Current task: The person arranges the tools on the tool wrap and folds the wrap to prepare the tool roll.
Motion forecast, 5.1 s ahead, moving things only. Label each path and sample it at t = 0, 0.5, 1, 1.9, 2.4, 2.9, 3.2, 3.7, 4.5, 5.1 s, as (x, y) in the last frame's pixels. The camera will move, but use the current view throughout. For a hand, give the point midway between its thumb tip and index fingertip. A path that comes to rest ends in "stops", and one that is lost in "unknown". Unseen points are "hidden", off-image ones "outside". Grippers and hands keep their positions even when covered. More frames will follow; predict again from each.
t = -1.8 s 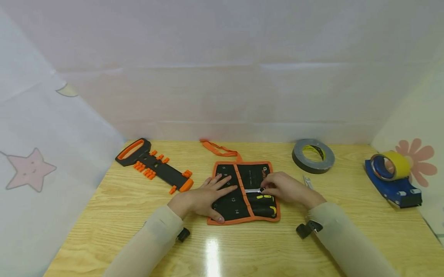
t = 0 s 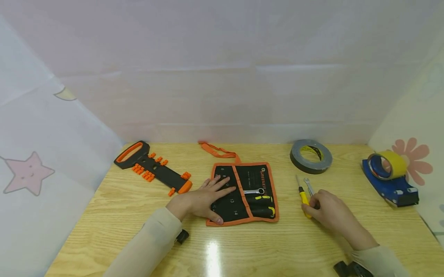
yellow-handled screwdriver: (304, 197) (301, 190) (286, 184) (268, 183) (260, 182) (255, 182) stops
right hand: (301, 209) (301, 200) (291, 191) (271, 186) (264, 183) (257, 182) (256, 182) (252, 182) (249, 181) (273, 182)

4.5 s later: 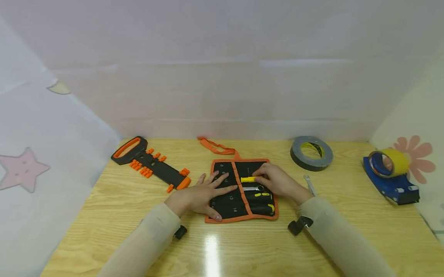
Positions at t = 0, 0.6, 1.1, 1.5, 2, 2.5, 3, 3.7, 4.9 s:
black-handled screwdriver: (319, 214) (319, 214) (319, 214) (315, 201) (313, 201) (310, 199) (300, 190) (272, 177) (256, 173)
right hand: (248, 178) (273, 179) (300, 195) (309, 206) (311, 210) (309, 208) (299, 196) (271, 181) (252, 171)

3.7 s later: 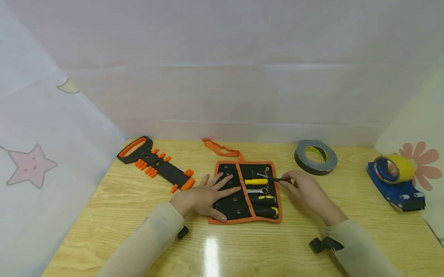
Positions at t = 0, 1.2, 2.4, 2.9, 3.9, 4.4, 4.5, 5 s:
black-handled screwdriver: (275, 179) (260, 175) (250, 175) (253, 176) stops
small silver combination wrench: (317, 191) (317, 191) (317, 191) (317, 191) (317, 191) (322, 199) stops
right hand: (275, 183) (256, 173) (243, 174) (252, 172) (305, 190) (318, 204) stops

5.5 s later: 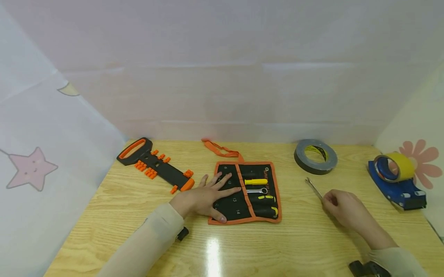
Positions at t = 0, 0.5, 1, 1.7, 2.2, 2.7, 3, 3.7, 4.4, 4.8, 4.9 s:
small silver combination wrench: (317, 192) (305, 186) (291, 179) (273, 172) (262, 169) (254, 170) (254, 169) (246, 167) stops
right hand: (318, 201) (306, 191) (293, 184) (275, 176) (263, 172) (257, 171) (255, 170) (245, 168) (240, 168) (243, 167) (245, 167)

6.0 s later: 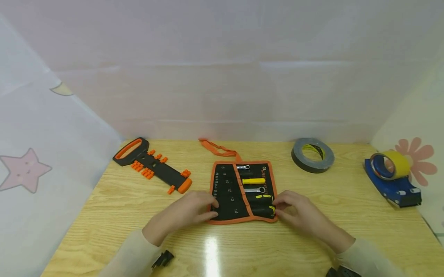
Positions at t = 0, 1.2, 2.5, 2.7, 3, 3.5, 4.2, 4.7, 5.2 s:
black tool wrap with orange trim: (243, 192) (243, 189) (243, 185) (243, 185) (243, 185) (243, 183) stops
left hand: (212, 214) (210, 207) (213, 193) (213, 192) (213, 193) (216, 193) (219, 192) (219, 188) (218, 184)
right hand: (268, 210) (265, 213) (261, 201) (261, 200) (261, 201) (262, 195) (262, 188) (261, 190) (259, 187)

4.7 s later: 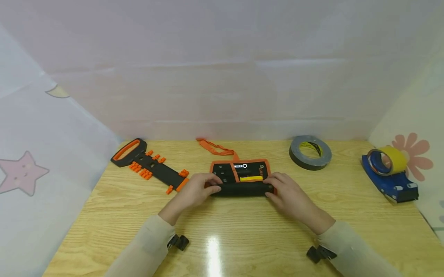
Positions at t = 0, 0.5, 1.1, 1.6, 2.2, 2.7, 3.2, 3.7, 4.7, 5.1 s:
black tool wrap with orange trim: (240, 180) (240, 179) (240, 179) (239, 177) (240, 175) (240, 173) (240, 173) (241, 169) (242, 166) (242, 164)
left hand: (217, 188) (216, 183) (216, 181) (214, 182) (212, 180) (213, 173) (211, 169) (211, 161) (217, 162) (218, 161)
right hand: (259, 189) (257, 186) (255, 184) (256, 180) (255, 175) (256, 173) (256, 168) (257, 163) stops

